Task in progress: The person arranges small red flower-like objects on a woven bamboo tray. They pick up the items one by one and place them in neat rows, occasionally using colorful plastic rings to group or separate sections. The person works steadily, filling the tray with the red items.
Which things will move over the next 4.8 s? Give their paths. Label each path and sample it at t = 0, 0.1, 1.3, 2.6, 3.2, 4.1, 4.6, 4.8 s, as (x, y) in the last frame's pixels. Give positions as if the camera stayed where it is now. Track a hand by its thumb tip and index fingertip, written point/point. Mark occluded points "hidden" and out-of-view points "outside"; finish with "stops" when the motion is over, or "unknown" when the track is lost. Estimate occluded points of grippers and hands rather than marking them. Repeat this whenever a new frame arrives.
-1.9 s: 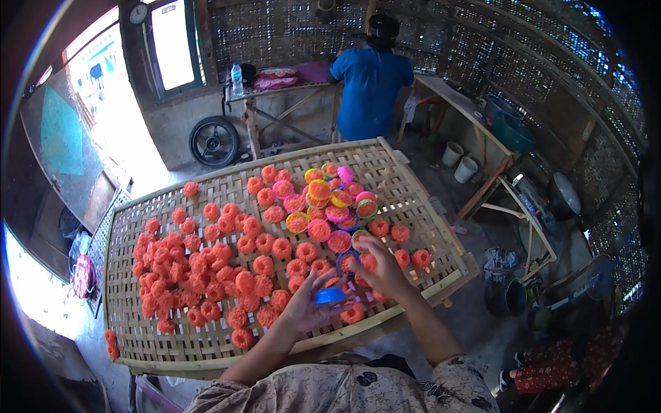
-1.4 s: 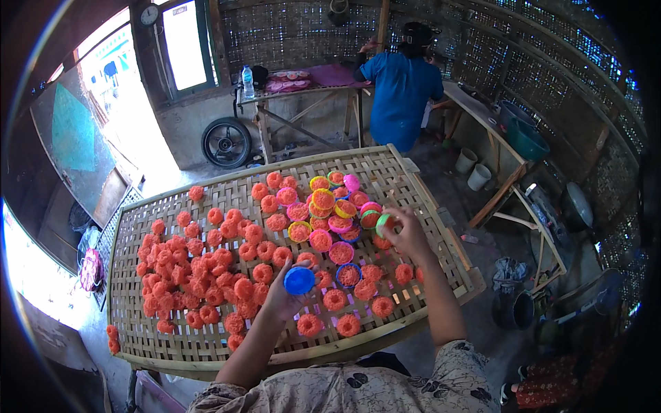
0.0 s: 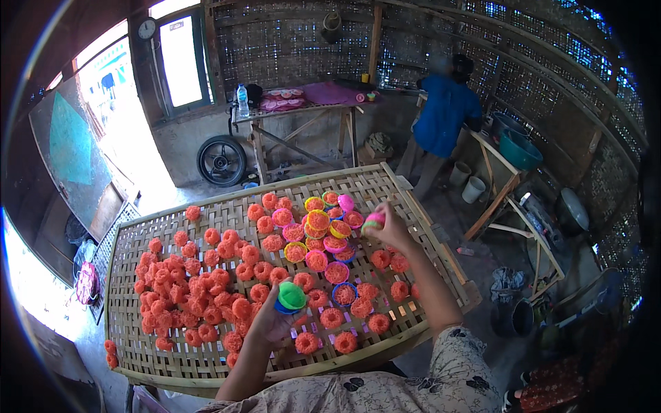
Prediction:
blue plastic mold: (285, 308) (285, 307) (291, 303) (287, 319) (292, 332) (278, 328) (305, 332) (311, 336)
green plastic mold: (291, 295) (291, 293) (299, 293) (289, 310) (294, 327) (280, 323) (308, 327) (316, 332)
green plastic mold: (371, 227) (376, 218) (365, 232) (292, 294) (300, 320) (284, 315) (314, 322) (323, 327)
pink plastic mold: (376, 218) (382, 210) (378, 218) (350, 286) (303, 305) (287, 303) (319, 310) (328, 316)
blue plastic mold: (344, 294) (344, 294) (344, 294) (344, 294) (344, 294) (433, 234) (410, 256) (340, 299)
left hand: (273, 283)/(296, 282) (269, 281)/(293, 281) (281, 278)/(299, 276) (274, 285)/(299, 288) (282, 295)/(311, 296) (272, 295)/(289, 290) (312, 304)/(319, 295) (321, 309)/(327, 298)
right hand: (368, 231)/(377, 212) (372, 219)/(384, 201) (378, 218)/(382, 210) (353, 275)/(353, 272) (308, 288)/(307, 282) (428, 237)/(440, 235) (421, 250)/(424, 250) (344, 288)/(343, 285)

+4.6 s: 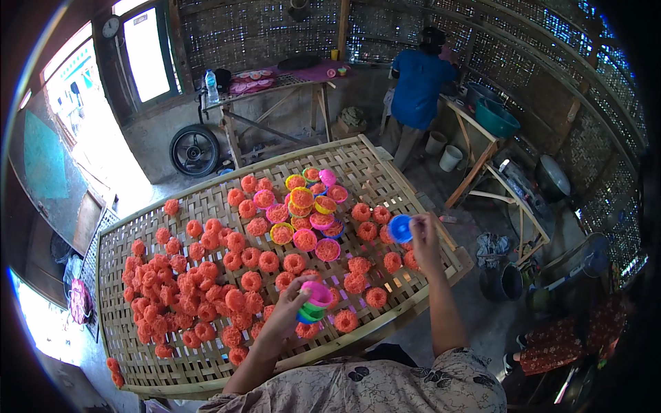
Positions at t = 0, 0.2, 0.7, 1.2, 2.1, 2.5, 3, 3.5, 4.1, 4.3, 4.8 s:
blue plastic mold: (305, 319) (312, 322) (279, 323) (282, 320) (306, 319) (366, 329) outside hidden hidden hidden hidden
green plastic mold: (308, 314) (317, 318) (281, 317) (285, 315) (310, 314) (372, 323) outside hidden hidden hidden hidden
green plastic mold: (312, 308) (322, 312) (284, 310) (287, 308) (314, 308) (377, 316) outside hidden hidden hidden hidden
pink plastic mold: (316, 294) (326, 299) (287, 302) (289, 302) (319, 302) (381, 310) outside hidden hidden hidden hidden
blue plastic mold: (401, 229) (335, 281) (286, 292) (288, 291) (320, 295) (393, 308) outside hidden hidden hidden hidden
pink plastic mold: (327, 250) (327, 250) (324, 245) (334, 258) (328, 284) (393, 299) outside hidden hidden hidden hidden
pink plastic mold: (321, 221) (321, 221) (321, 221) (321, 221) (321, 221) hidden hidden hidden hidden hidden (351, 190)
yellow plastic mold: (324, 205) (324, 205) (324, 205) (324, 205) (324, 205) (324, 205) (324, 205) (324, 205) (332, 196) (334, 194) (338, 189)
left hand: (308, 289)/(313, 279) (318, 293)/(321, 281) (276, 293)/(282, 278) (281, 291)/(285, 276) (314, 292)/(316, 272) (363, 302)/(377, 285) (374, 298)/(388, 283) (334, 270)/(342, 252) (307, 212)/(307, 190) (308, 208)/(301, 187) (309, 211)/(297, 189)
right hand: (412, 222)/(414, 222) (338, 269)/(337, 266) (332, 259)/(319, 240) (342, 258)/(332, 243) (334, 313)/(330, 291) (361, 339)/(390, 301) unknown

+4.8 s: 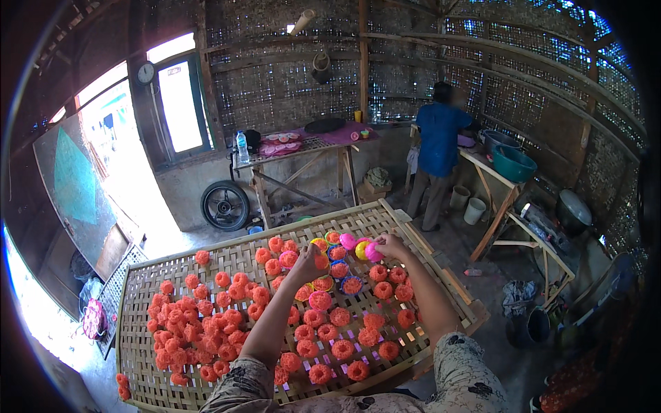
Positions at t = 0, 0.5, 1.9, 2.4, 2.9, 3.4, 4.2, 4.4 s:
pink plastic mold: (374, 251) (393, 252) (391, 243) (398, 283) (464, 320) (535, 354) hidden hidden
yellow plastic mold: (362, 250) (380, 252) (382, 249) (390, 282) (455, 317) (527, 350) hidden hidden
yellow plastic mold: (320, 261) (364, 296) (310, 298) (354, 322) (363, 319) (516, 355) hidden hidden
left hand: (333, 270)/(323, 250) (376, 305)/(368, 283) (300, 293)/(317, 291) (363, 332)/(355, 308) (366, 335)/(362, 302) (320, 305)/(321, 284) (328, 302)/(327, 285) (295, 293)/(288, 278)
right hand: (377, 247)/(377, 241) (397, 250)/(397, 245) (377, 248)/(376, 241) (380, 291)/(384, 275) (384, 298)/(364, 301) (518, 348)/(529, 337) (518, 372)/(533, 361) (410, 334)/(416, 322)

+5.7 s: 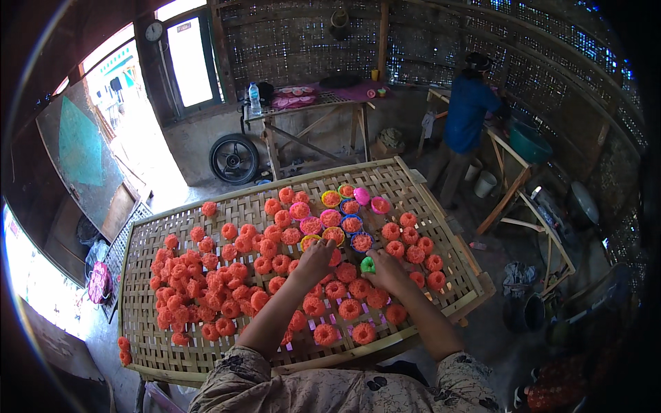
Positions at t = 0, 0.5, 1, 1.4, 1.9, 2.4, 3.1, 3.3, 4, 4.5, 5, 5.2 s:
pink plastic mold: hidden (314, 244) (284, 278) (292, 293) (283, 292) (351, 306) (529, 335) outside hidden hidden hidden hidden
green plastic mold: (368, 265) (401, 255) (409, 280) (396, 285) (399, 292) (460, 307) (538, 320) outside hidden hidden hidden hidden
blue plastic mold: (362, 242) (362, 242) (362, 242) (362, 242) (362, 242) (362, 242) (362, 242) (362, 242) (362, 242) (358, 241) (351, 245) (352, 254)
left hand: (334, 269)/(332, 247) (304, 233)/(309, 228) (283, 285)/(285, 265) (289, 296)/(290, 279) (285, 292)/(286, 273) (347, 311)/(361, 285) (326, 294)/(339, 283) (360, 278)/(373, 269) (353, 300)/(365, 292) (319, 254)/(318, 234) stops
right hand: (363, 273)/(370, 254) (404, 256)/(403, 245) (411, 282)/(410, 269) (400, 286)/(398, 273) (402, 295)/(401, 279) (372, 288)/(353, 286) (541, 331)/(543, 315) unknown

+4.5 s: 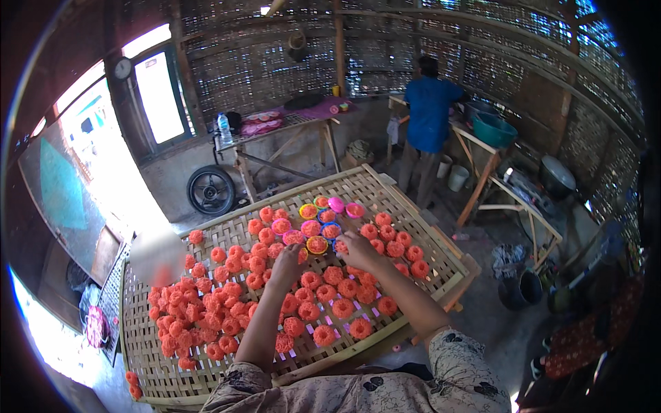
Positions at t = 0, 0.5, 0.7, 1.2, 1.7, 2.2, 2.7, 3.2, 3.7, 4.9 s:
yellow plastic mold: (299, 254) (301, 256) (305, 262) (301, 258) (304, 248) (388, 263) (431, 278) (455, 294) (455, 311) hidden
blue plastic mold: (340, 246) (334, 251) (336, 260) (343, 239) (350, 240) (377, 254) (420, 267) (447, 283) (454, 291) hidden
pink plastic mold: (293, 237) (293, 237) (293, 237) (293, 237) (293, 237) (303, 228) (313, 219) (353, 227) (440, 293) hidden
left hand: (306, 264)/(302, 245) (304, 262)/(298, 248) (303, 263)/(301, 248) (297, 261)/(294, 249) (301, 254)/(301, 234) (298, 243)/(299, 226) (318, 234)/(311, 208) (361, 240)/(352, 221) (420, 305)/(432, 277) (339, 260)/(340, 249)
right hand: (341, 254)/(339, 239) (338, 249)/(337, 243) (336, 254)/(340, 243) (339, 245)/(343, 230) (359, 237)/(349, 234) (390, 241)/(372, 247) (435, 256)/(418, 260) (464, 274)/(446, 273) (464, 290)/(448, 278) (552, 290)/(550, 280)

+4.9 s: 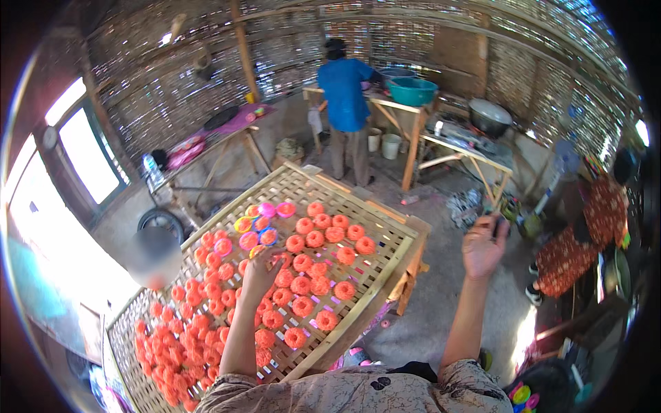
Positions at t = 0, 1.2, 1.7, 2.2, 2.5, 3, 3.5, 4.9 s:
yellow plastic mold: (257, 252) (268, 261) (266, 257) (264, 255) (261, 249) (267, 259) (262, 243) (377, 237)
blue plastic mold: (268, 236) (275, 235) (272, 228) (267, 199) (266, 204) (287, 173) (310, 169) hidden
pink plastic mold: (268, 210) (268, 210) (268, 210) (268, 210) (262, 207) (279, 173) (302, 168) (358, 237)
left hand: (281, 261)/(278, 250) (266, 258)/(257, 248) (270, 261)/(259, 244) (267, 255)/(255, 242) (265, 254)/(250, 240) (268, 264)/(261, 246) (266, 254)/(256, 233) (217, 250)/(210, 251)
right hand: (506, 224)/(498, 216) (276, 231)/(273, 224) (277, 240)/(267, 223) (265, 214)/(264, 197) (263, 214)/(262, 199) (277, 186)/(277, 172) (299, 178)/(302, 165) (374, 216)/(352, 232)

